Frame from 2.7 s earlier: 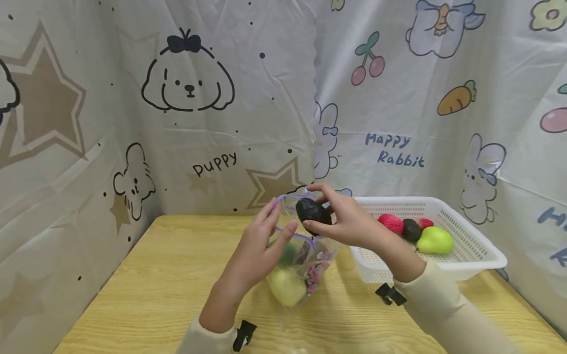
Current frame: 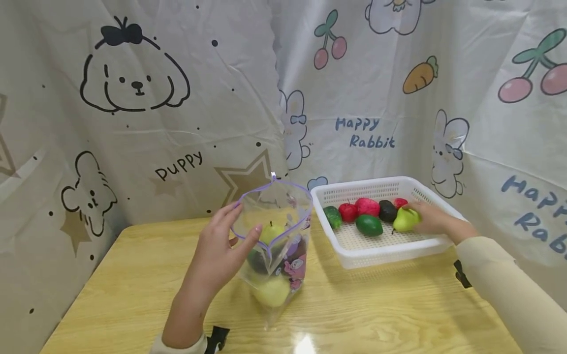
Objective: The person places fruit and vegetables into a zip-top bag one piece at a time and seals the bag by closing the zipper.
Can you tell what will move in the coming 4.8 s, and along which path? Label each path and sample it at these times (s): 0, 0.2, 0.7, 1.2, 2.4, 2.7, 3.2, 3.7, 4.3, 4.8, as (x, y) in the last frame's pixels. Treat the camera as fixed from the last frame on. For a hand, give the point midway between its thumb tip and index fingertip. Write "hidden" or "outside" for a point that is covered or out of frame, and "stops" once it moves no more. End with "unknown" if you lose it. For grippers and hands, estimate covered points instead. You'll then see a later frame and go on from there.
light green pear: (407, 220) (405, 223) (402, 227) (400, 223) (356, 182) (329, 173) (283, 188) (260, 227) stops
right hand: (396, 217) (395, 221) (390, 226) (388, 223) (348, 184) (322, 176) (279, 190) (277, 194) (290, 184) (322, 188)

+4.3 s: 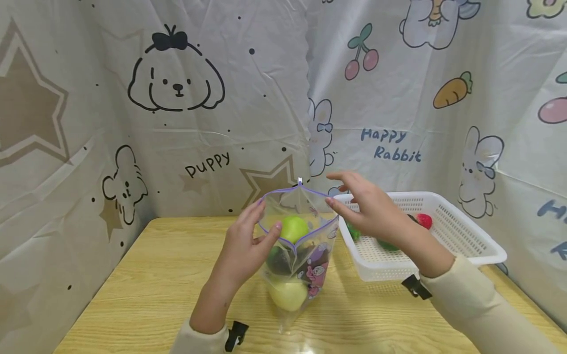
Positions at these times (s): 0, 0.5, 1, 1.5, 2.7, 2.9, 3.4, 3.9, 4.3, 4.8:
bumpy green avocado: (353, 230) (353, 230) (353, 230) (349, 225) (361, 178) (353, 168) (300, 190) (288, 246) stops
right hand: (318, 189) (346, 196) (340, 209) (337, 229) (349, 187) (338, 178) (293, 198) (289, 201) (315, 190) (351, 198)

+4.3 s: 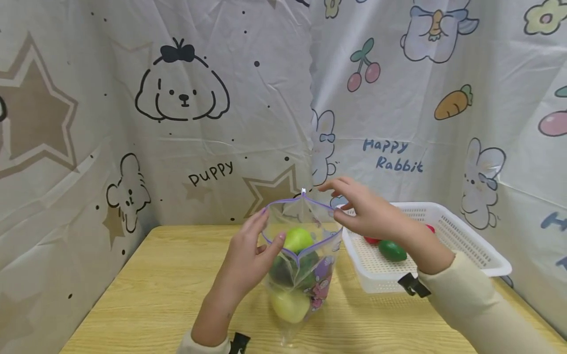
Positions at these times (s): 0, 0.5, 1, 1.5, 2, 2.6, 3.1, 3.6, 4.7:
dark red apple with stem: (372, 239) (372, 239) (373, 234) (361, 242) (361, 241) (350, 191) (309, 217) (290, 243) (315, 240)
left hand: (272, 220) (273, 220) (269, 220) (269, 220) (269, 220) (271, 221) (273, 221) (272, 221) (268, 239)
right hand: (319, 201) (354, 208) (354, 228) (346, 242) (345, 244) (335, 195) (299, 221) (283, 226) (327, 236)

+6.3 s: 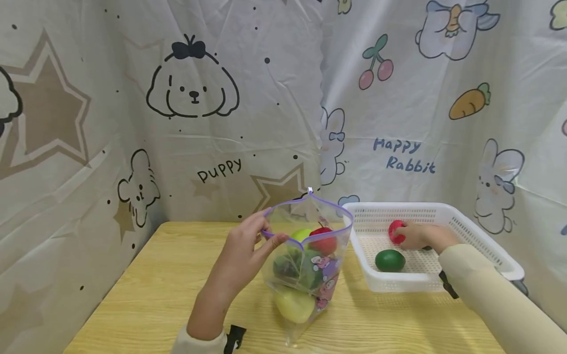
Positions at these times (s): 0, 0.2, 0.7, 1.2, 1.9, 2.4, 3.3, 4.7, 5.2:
large pinkish-red fruit: (398, 232) (400, 235) (424, 265) (425, 264) (406, 215) (347, 193) (308, 228) (289, 253) (289, 253)
left hand: (273, 238) (273, 238) (274, 238) (275, 239) (279, 224) (279, 221) (282, 227) stops
right hand: (386, 238) (387, 233) (394, 251) (402, 262) (385, 215) (332, 195) (298, 213) (418, 210) (408, 228)

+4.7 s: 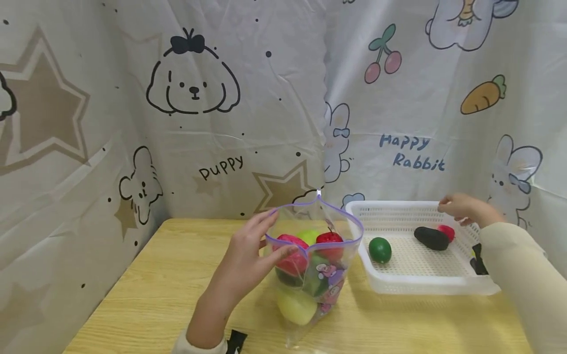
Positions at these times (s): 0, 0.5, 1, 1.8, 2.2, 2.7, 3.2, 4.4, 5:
small red peach: (446, 233) (448, 236) (440, 227) (393, 166) (368, 187) (351, 209) (343, 209) (312, 231) (312, 231)
right hand: (426, 209) (415, 228) (411, 225) (372, 170) (350, 184) (339, 211) (335, 211) (379, 205) (401, 204)

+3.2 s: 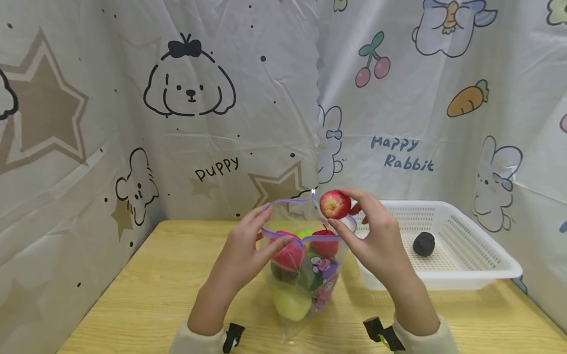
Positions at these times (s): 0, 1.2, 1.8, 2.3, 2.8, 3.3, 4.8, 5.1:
small red peach: (335, 205) (306, 228) stops
smooth dark green lime: (372, 246) (372, 246) (372, 246) (372, 246) (373, 246) (375, 260) (377, 203) (369, 204)
right hand: (327, 206) (369, 200) (390, 199) (396, 206) (362, 241) (360, 257) (360, 198) (352, 200)

